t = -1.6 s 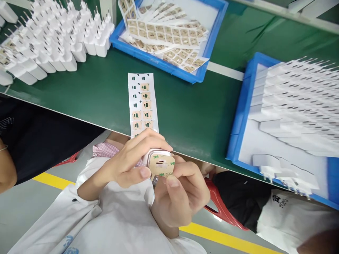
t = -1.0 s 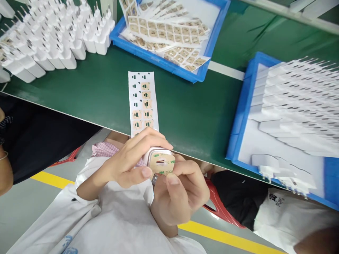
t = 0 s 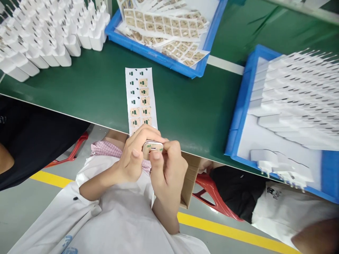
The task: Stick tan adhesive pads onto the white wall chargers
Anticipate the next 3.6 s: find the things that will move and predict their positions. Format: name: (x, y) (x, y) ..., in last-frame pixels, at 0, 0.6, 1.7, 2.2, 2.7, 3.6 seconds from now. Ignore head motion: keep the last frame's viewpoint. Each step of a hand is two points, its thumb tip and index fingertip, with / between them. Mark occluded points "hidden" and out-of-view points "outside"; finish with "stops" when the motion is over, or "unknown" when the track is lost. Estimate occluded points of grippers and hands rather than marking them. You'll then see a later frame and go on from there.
white wall charger: (153, 148) (158, 147) (163, 151) (161, 148) (167, 159) (178, 171)
tan adhesive pad: (153, 150) (152, 147) (158, 149) (156, 146) (158, 154) (166, 162)
left hand: (137, 155)/(165, 148) (142, 163)/(160, 144) (158, 134)/(161, 148) (151, 126)/(157, 146) (156, 138)/(156, 156) (162, 141)/(163, 164)
right hand: (153, 148)/(156, 160) (163, 132)/(165, 153) (156, 153)/(166, 157) (148, 160)/(149, 158) (160, 157)/(158, 164) (163, 167)/(161, 177)

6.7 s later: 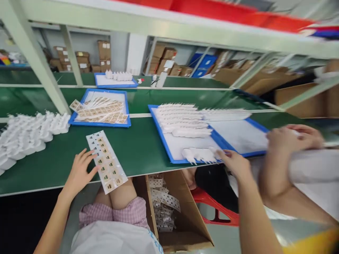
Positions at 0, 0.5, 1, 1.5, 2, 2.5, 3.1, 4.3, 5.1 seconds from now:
white wall charger: (220, 159) (208, 157) stops
white wall charger: hidden hidden hidden hidden hidden hidden hidden (113, 175) (110, 186)
tan adhesive pad: hidden hidden hidden hidden hidden hidden (107, 161) (126, 156) (116, 188)
left hand: (98, 165)/(97, 157) (103, 168)/(103, 153) (102, 165)/(102, 154) (101, 165)/(103, 158) (98, 163)/(104, 156) (101, 163)/(107, 152) (104, 168)/(107, 151) (114, 186)/(108, 172) (114, 198)/(119, 178)

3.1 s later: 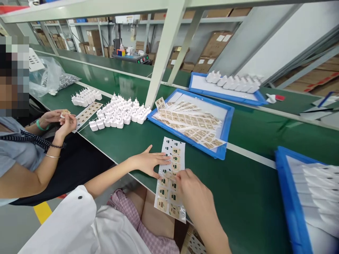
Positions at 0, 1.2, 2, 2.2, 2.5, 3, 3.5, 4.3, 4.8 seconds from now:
white backing sheet of adhesive pads: (172, 179) (181, 173) stops
white wall charger: hidden (190, 212) (193, 232) (192, 232) (192, 232) (193, 231) (187, 224) (188, 224) (190, 228)
tan adhesive pad: (171, 176) (250, 223) (198, 241) (196, 241) (196, 241) (195, 239) (189, 227) stops
left hand: (163, 180)/(173, 164) (188, 228)/(184, 201) outside/(211, 235) outside/(208, 235) outside/(208, 236) outside/(208, 234) (191, 225)/(197, 226) (170, 233)/(193, 223) outside/(197, 231)
right hand: (178, 175)/(178, 182) (237, 220)/(217, 232) (208, 249)/outside (204, 248)/outside (204, 247)/outside (203, 247)/outside (190, 234)/(190, 250) (178, 215)/(192, 240) (185, 212)/(203, 249)

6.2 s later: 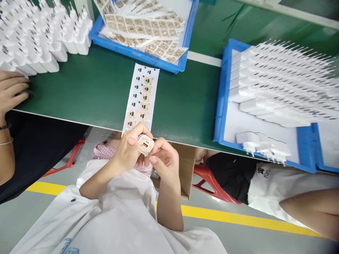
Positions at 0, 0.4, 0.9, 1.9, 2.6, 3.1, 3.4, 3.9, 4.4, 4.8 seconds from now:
white wall charger: (145, 145) (146, 147) (152, 153) (151, 154) (151, 155) (151, 157) (150, 157) (153, 164) (152, 164) (158, 166)
tan adhesive pad: (146, 145) (147, 147) (152, 152) (152, 154) (152, 154) (152, 157) (151, 157) (154, 163) (153, 163) (160, 166)
left hand: (129, 136)/(148, 142) (136, 132)/(147, 147) (144, 144)/(151, 151) (141, 140)/(150, 153) (140, 139)/(151, 153) (139, 140)/(152, 155) (139, 143)/(150, 155) (148, 165)/(150, 160) (137, 148)/(151, 160) (154, 150)/(159, 158)
right hand: (146, 153)/(152, 155) (147, 154)/(142, 156) (155, 152)/(153, 160) (147, 159)/(148, 166) (150, 159)/(148, 167) (147, 161)/(149, 169) (151, 164)/(147, 168) (154, 166)/(155, 174) (149, 168)/(150, 171) (153, 171)/(157, 180)

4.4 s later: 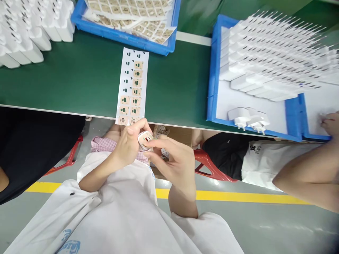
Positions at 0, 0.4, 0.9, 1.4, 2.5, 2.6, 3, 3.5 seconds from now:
tan adhesive pad: (146, 140) (152, 142) (150, 147) (149, 146) (151, 147) (149, 146) stops
left hand: (127, 123)/(145, 140) (143, 122)/(152, 137) (149, 146)/(154, 142) (145, 144)/(152, 142) (148, 143)/(153, 144) (148, 142)/(152, 143) (146, 139)/(151, 140) (148, 134)/(156, 140)
right hand: (143, 146)/(144, 149) (147, 148)/(150, 155) (146, 152)/(153, 143) (144, 152)/(150, 143) (147, 152)/(157, 146) (146, 152)/(155, 146) (147, 150)/(153, 144) (149, 151)/(144, 159)

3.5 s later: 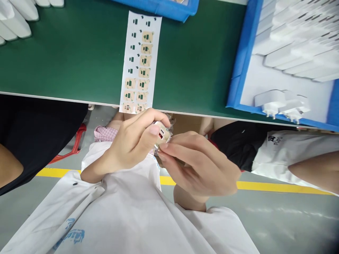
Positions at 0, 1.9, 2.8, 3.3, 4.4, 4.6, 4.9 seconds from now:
white backing sheet of adhesive pads: (140, 64) (140, 64) (140, 64) (135, 67) (127, 66) (122, 58) (122, 58)
white wall charger: (160, 133) (165, 111) outside hidden hidden hidden hidden
left hand: (161, 123)/(168, 131) (169, 128)/(170, 101) (140, 88)/(142, 83) (127, 83)/(135, 63) (127, 93)/(129, 68) (56, 54)/(58, 19) (20, 54)/(27, 31)
right hand: (160, 144)/(154, 153) (173, 125)/(172, 119) outside (306, 66)/(303, 55) (140, 81)/(140, 91) (144, 76)/(145, 88) (142, 79)/(144, 91)

